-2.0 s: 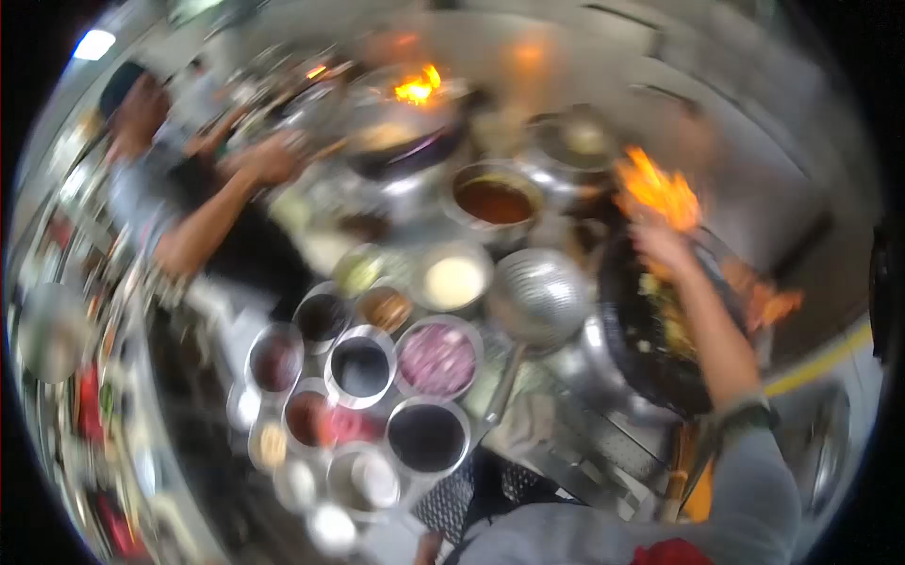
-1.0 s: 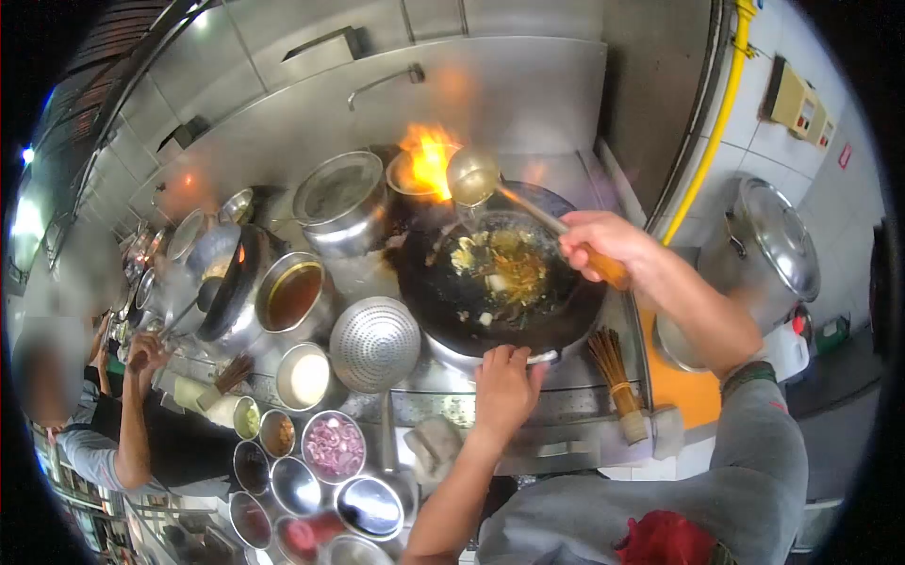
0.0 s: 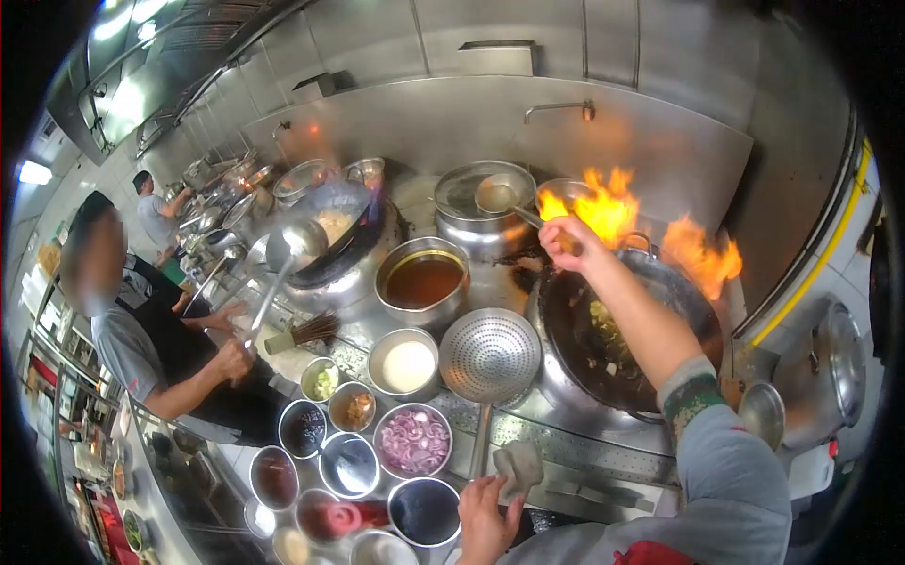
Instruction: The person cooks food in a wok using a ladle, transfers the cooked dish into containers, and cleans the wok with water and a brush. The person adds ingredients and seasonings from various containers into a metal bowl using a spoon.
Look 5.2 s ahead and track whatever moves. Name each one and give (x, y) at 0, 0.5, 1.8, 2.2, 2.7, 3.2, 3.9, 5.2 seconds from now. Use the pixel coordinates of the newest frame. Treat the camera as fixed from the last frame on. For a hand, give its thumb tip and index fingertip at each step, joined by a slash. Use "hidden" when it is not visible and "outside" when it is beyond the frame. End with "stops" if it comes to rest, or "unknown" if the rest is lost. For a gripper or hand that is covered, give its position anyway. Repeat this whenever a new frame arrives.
long metal ladle with wooden grip: (523, 213) (670, 282) (769, 437) (770, 388) stops
bamboo wok brush: (740, 424) (740, 424) (740, 424) (709, 454) (645, 333) (657, 318) (697, 338) (759, 299)
gray cloth: (518, 465) (518, 465) (518, 465) (521, 462) (510, 465) (513, 463) (579, 452) (596, 452)
left hand: (524, 498)/(507, 478) (542, 497)/(521, 475) (624, 500)/(618, 477) (558, 489)/(550, 463) (515, 479)/(493, 464) (534, 478)/(508, 461) (575, 430)/(598, 430) (622, 427)/(630, 423)
right hand: (546, 224)/(549, 225) (721, 326)/(711, 318) (753, 494)/(761, 482) (687, 502)/(702, 484) (661, 358)/(655, 344) (665, 340)/(652, 325) (708, 357)/(705, 352) (774, 326)/(767, 297)

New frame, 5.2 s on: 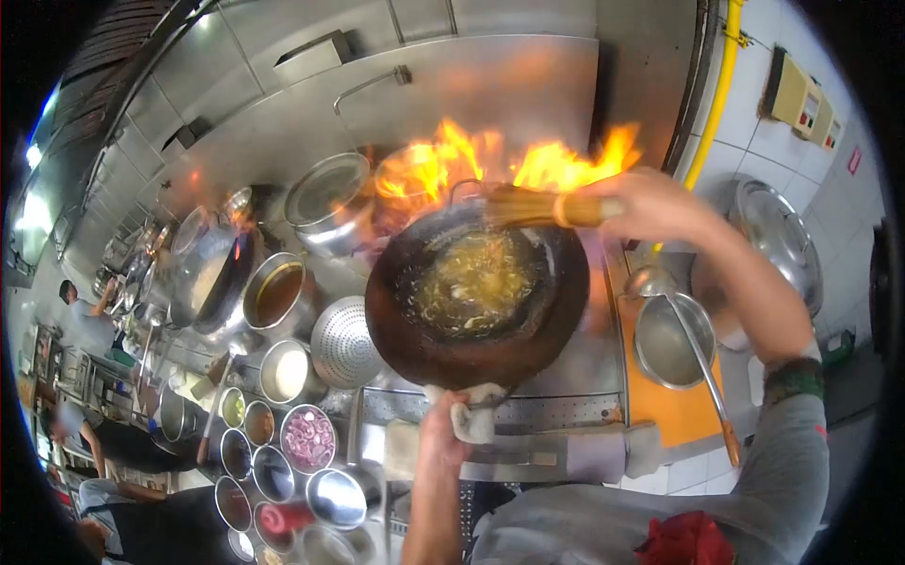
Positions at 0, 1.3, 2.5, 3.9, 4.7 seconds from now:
large black wok: (477, 292) (306, 148) (467, 301) (477, 277) (477, 277)
long metal ladle with wooden grip: (690, 339) (690, 339) (620, 226) (456, 226) (628, 196)
bamboo wok brush: (552, 209) (603, 389) (596, 396) stops
gray cloth: (474, 411) (302, 185) (447, 413) (405, 440) (397, 451)
left hand: (456, 388)/(471, 380) (301, 173)/(288, 182) (429, 394)/(440, 387) (412, 447)/(382, 440) (411, 477)/(376, 479)
right hand: (606, 233)/(585, 201) (603, 439)/(620, 411) (648, 346)/(653, 309) (485, 241)/(491, 244) (660, 244)/(656, 220)

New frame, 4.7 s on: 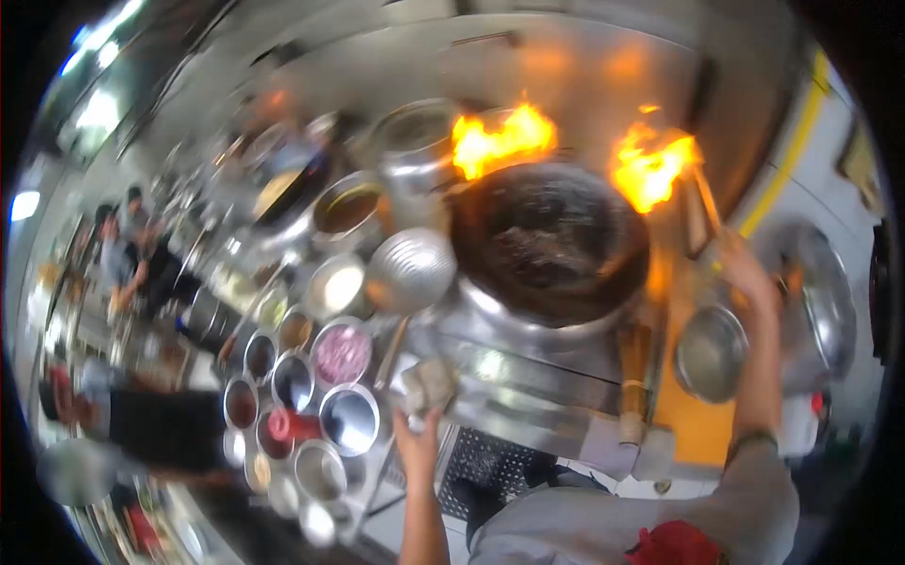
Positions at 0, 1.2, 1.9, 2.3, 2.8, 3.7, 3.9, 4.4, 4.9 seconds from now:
large black wok: (549, 243) (549, 243) (549, 243) (549, 243) (549, 243) (549, 243) (549, 243) (552, 241) (382, 354)
long metal ladle with wooden grip: (704, 201) (243, 452) (286, 448) (293, 444) (303, 382) (596, 248) (584, 274) (729, 313) (716, 331)
metal bowl of pale slices: hidden outside outside (204, 550) (239, 392) (410, 266) stops
left hand: (433, 413)/(397, 408) outside outside outside (237, 419)/(236, 427) (402, 285)/(401, 287) (434, 298)/(427, 289) (557, 326)/(547, 318) (409, 433)/(403, 391)
right hand: (724, 253)/(725, 231) (266, 509)/(269, 479) (314, 505)/(313, 472) (323, 502)/(327, 469) (383, 469)/(372, 423) (615, 338)/(623, 301) (605, 344)/(607, 318) (728, 422)/(741, 379) (713, 367)/(715, 330)

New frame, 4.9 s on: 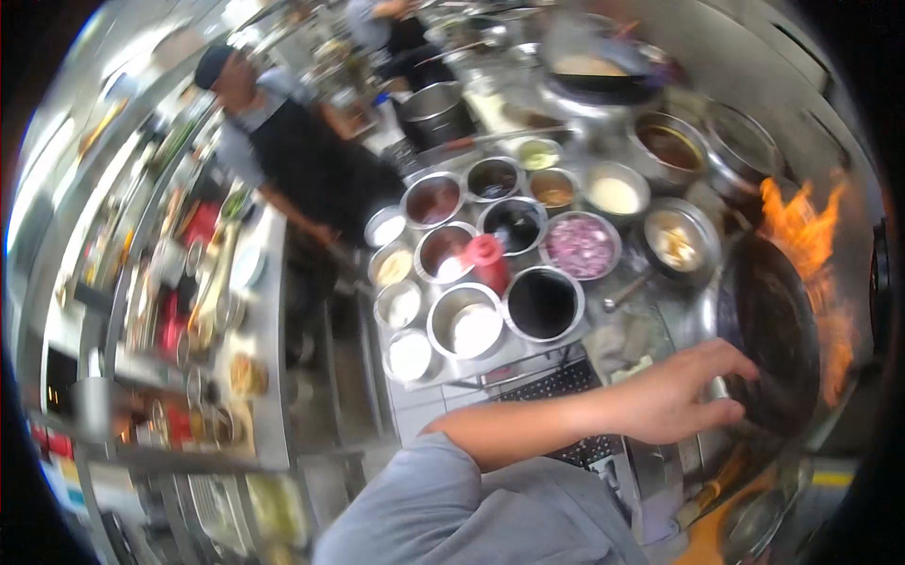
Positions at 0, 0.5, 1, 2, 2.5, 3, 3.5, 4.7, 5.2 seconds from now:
metal bowl of chopped green and red aromatics: (227, 311) (227, 311) (227, 311) (226, 308) (238, 331) (237, 379) (229, 385) (317, 348) (339, 347)
left hand: (729, 412)/(748, 374) (173, 521)/(164, 517) (249, 386)/(255, 376) (226, 355)/(231, 360) (235, 352)/(239, 355) (232, 397)/(233, 398) (223, 407)/(221, 408) (291, 370)/(289, 372) (314, 367)/(313, 370)
right hand: (756, 537)/(780, 515) (546, 370)/(525, 319) (273, 399)/(264, 384) (234, 293)/(238, 290) (242, 313)/(245, 309) (213, 342)/(217, 336) (120, 264)/(119, 260) (370, 295)/(377, 293) (404, 293)/(409, 299)

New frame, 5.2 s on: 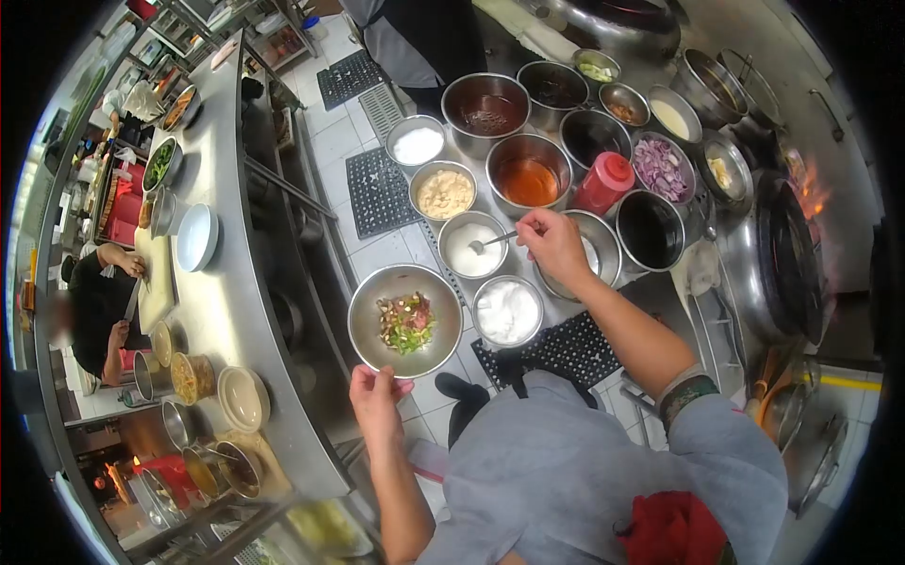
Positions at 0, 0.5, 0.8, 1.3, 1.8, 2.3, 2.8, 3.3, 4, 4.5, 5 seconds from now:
metal bowl of chopped green and red aromatics: (404, 321) (402, 313) (398, 314) (409, 313) (399, 313) (406, 309) (399, 312) (404, 280) (387, 298) (407, 308) (414, 323)
small metal spoon: (496, 240) (498, 244) (494, 246) (495, 227) (501, 241) (475, 192) (471, 195) (472, 189) (481, 201) (552, 305) (553, 318)
left hand: (386, 366)/(384, 370) (384, 356)/(380, 362) (378, 356)/(375, 362) (382, 357)/(380, 362) (377, 355)/(374, 359) (381, 354)/(378, 357) (377, 357)/(374, 361) (381, 326)/(380, 330) (369, 341)/(367, 346) (379, 350)/(374, 354) (382, 360)/(379, 363)
right hand: (520, 227)/(522, 233) (528, 227)/(528, 234) (527, 231)/(527, 236) (522, 214)/(524, 217) (537, 225)/(537, 231) (495, 177)/(500, 179) (494, 176)/(496, 184) (506, 174)/(507, 179) (520, 181)/(521, 190) (579, 306)/(581, 304) (606, 319)/(602, 321)

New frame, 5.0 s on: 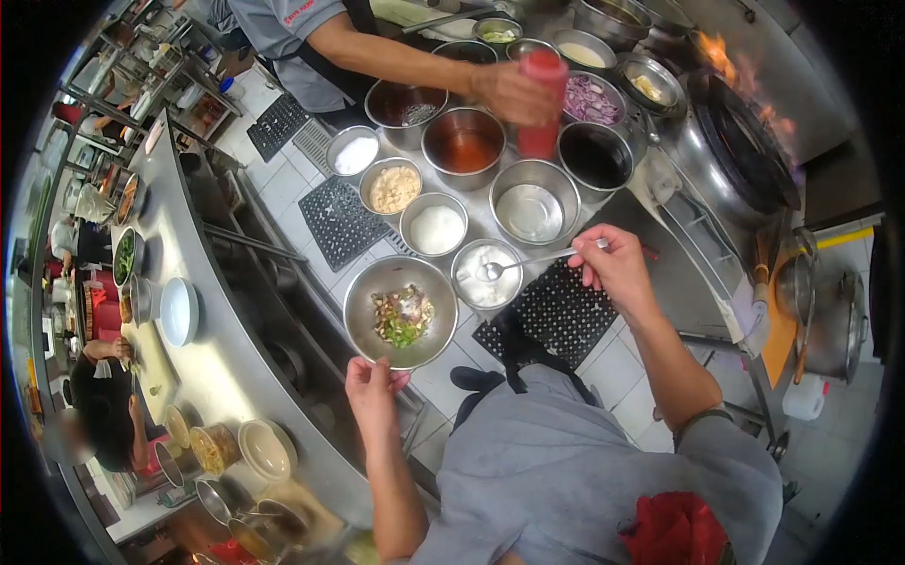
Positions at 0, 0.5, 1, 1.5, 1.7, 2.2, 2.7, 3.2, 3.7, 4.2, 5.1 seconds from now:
metal bowl of chopped green and red aromatics: (400, 312) (427, 312) (411, 324) (395, 333) (396, 325) (411, 270) (420, 120) (473, 50) (469, 47) (443, 76) (451, 80)
small metal spoon: (529, 261) (538, 251) (535, 263) (467, 213) (471, 221) (469, 201) (469, 201) hidden hidden hidden hidden
sauce-stained metal spoon: hidden hidden hidden hidden hidden hidden (498, 47) (516, 26) (523, 27) (530, 60) hidden
left hand: (382, 358)/(379, 362) (402, 357)/(399, 365) (391, 367)/(389, 371) (382, 385)/(379, 389) (390, 381)/(387, 385) (423, 330)/(419, 339) (418, 164)/(418, 170) (461, 81)/(459, 85) (460, 81)/(458, 83) (438, 112)/(432, 116) (445, 113)/(445, 119)
right hand: (577, 241)/(575, 246) (576, 241)/(574, 244) (584, 249)/(582, 251) (491, 217)/(495, 213) (494, 217)/(501, 201) (497, 63)/(503, 62) (524, 47)/(530, 53) (562, 36)/(565, 35) (563, 30)/(564, 33) (530, 54)/(531, 54) (530, 71)/(526, 67)

